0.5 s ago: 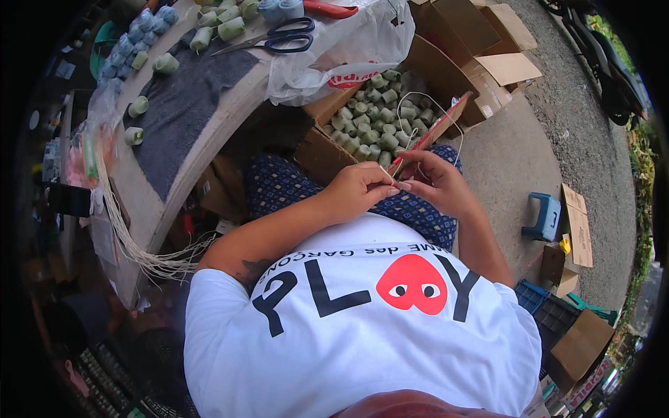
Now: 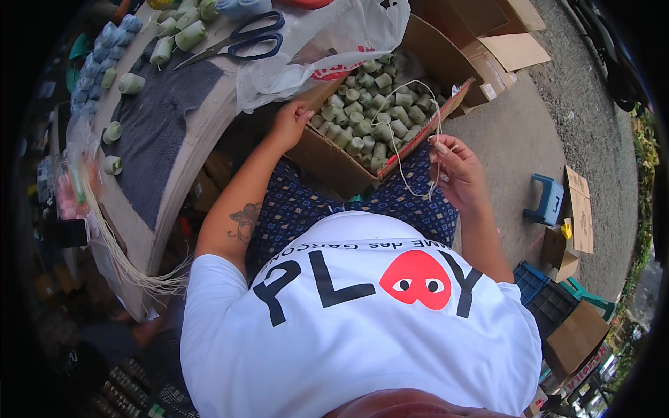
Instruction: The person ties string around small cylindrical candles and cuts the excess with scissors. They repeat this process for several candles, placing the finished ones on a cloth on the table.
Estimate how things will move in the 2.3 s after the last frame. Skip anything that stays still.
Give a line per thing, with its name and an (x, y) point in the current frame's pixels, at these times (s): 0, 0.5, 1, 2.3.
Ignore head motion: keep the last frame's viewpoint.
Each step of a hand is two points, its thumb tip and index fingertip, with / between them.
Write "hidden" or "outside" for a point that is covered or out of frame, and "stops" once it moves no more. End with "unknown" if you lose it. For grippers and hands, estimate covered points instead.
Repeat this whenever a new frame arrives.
white string: (397, 141) (440, 128) (413, 112) (366, 192)
pale green cylindrical candle: hidden hidden (326, 120) (313, 158)
left hand: (317, 119)/(315, 107) (328, 145)/(334, 129) (324, 119)/(332, 111) (295, 154)/(314, 145)
right hand: (442, 149)/(433, 140) (511, 131)/(504, 122) (399, 147)/(395, 135) (370, 196)/(370, 189)

